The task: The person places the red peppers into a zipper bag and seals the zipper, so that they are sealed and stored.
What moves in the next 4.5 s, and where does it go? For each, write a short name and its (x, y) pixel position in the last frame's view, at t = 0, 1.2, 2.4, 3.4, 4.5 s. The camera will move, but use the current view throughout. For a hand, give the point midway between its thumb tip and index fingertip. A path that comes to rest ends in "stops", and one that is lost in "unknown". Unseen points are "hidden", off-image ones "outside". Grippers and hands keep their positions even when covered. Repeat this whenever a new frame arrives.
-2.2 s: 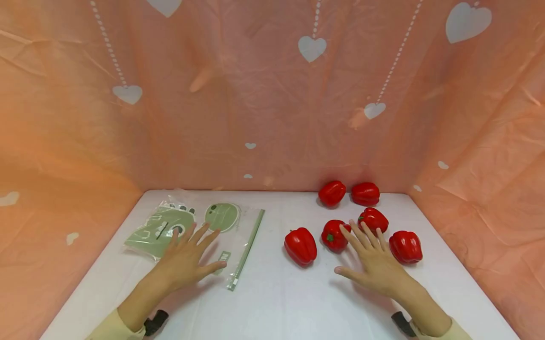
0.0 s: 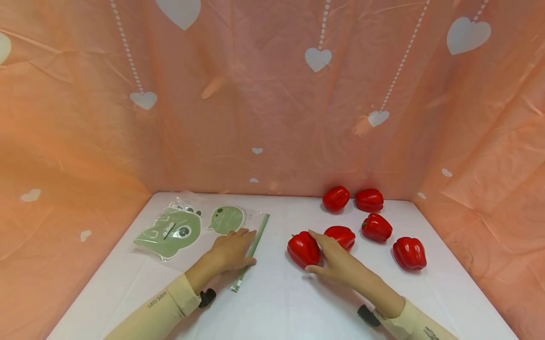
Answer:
clear zipper bag with green dinosaur print: (204, 236) (201, 235) (211, 237) (214, 237) (216, 233)
red bell pepper: (304, 249) (295, 250) (282, 235) (276, 237) (274, 236)
left hand: (252, 248) (238, 250) (247, 251) (250, 245) (254, 236)
right hand: (304, 252) (300, 252) (287, 240) (281, 242) (282, 236)

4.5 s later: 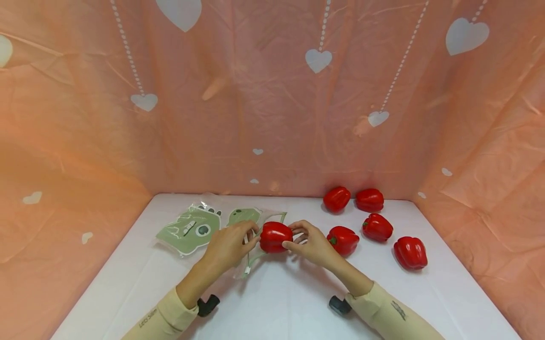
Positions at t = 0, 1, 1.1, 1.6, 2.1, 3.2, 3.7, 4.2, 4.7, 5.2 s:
red bell pepper: (276, 237) (267, 229) (266, 228) (261, 225) (248, 230) stops
right hand: (283, 237) (274, 228) (273, 228) (271, 227) (274, 229) (308, 237) (329, 232) (339, 230) (341, 234) (343, 239)

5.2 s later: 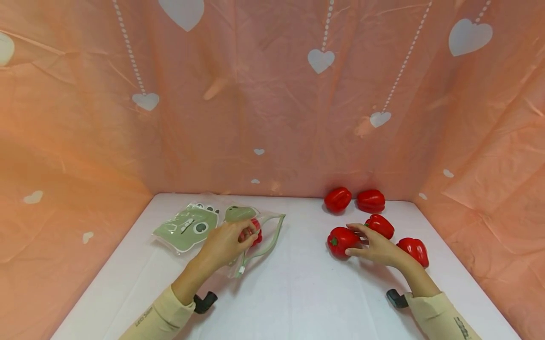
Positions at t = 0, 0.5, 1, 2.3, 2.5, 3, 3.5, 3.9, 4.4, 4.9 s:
red bell pepper: (344, 242) (343, 242) (337, 242) (304, 236) (299, 236) (286, 238) (278, 240) (275, 238) (271, 236) (268, 234)
right hand: (344, 240) (347, 243) (343, 244) (312, 240) (306, 240) (294, 242) (286, 245) (281, 241) (279, 240) (276, 235)

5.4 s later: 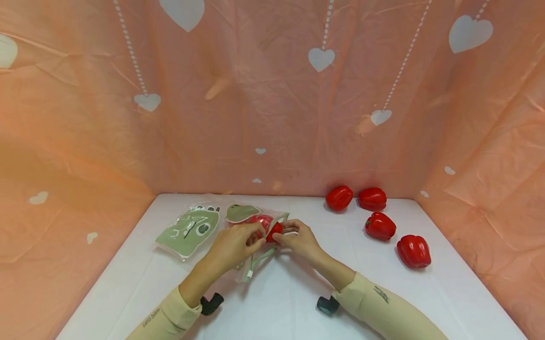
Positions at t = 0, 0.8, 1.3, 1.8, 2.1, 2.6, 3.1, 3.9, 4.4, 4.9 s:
right hand: (274, 232) (273, 231) (271, 232) (275, 236) (283, 238) (301, 240) (324, 237) (363, 237) (387, 237) (405, 239)

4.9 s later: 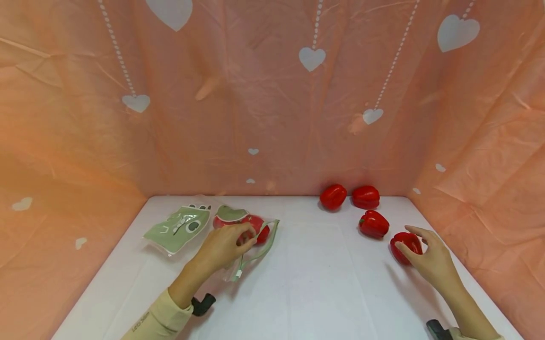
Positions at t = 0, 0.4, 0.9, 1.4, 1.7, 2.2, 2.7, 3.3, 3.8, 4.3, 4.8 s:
red bell pepper: (406, 247) (406, 247) (407, 248) (407, 248) (406, 247) (404, 246) (390, 245) (364, 240) (343, 239) (314, 241) (282, 248)
right hand: (398, 237) (405, 241) (407, 248) (408, 249) (410, 252) (409, 250) (395, 248) (370, 243) (347, 241) (319, 244) (287, 250)

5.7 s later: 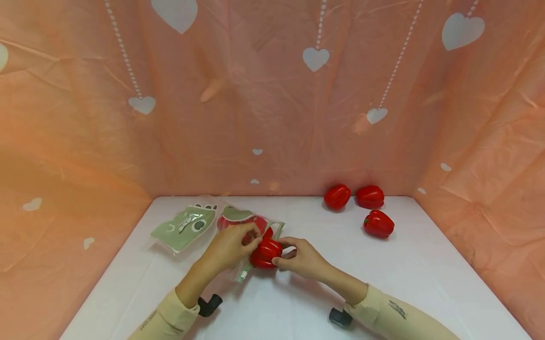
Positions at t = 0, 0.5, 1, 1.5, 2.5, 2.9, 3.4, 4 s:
red bell pepper: (266, 253) (261, 252) (259, 251) (255, 251) (251, 250) (249, 249) hidden hidden
right hand: (270, 253) (267, 252) (263, 251) (259, 251) (252, 251) (251, 249) (256, 249) (269, 248)

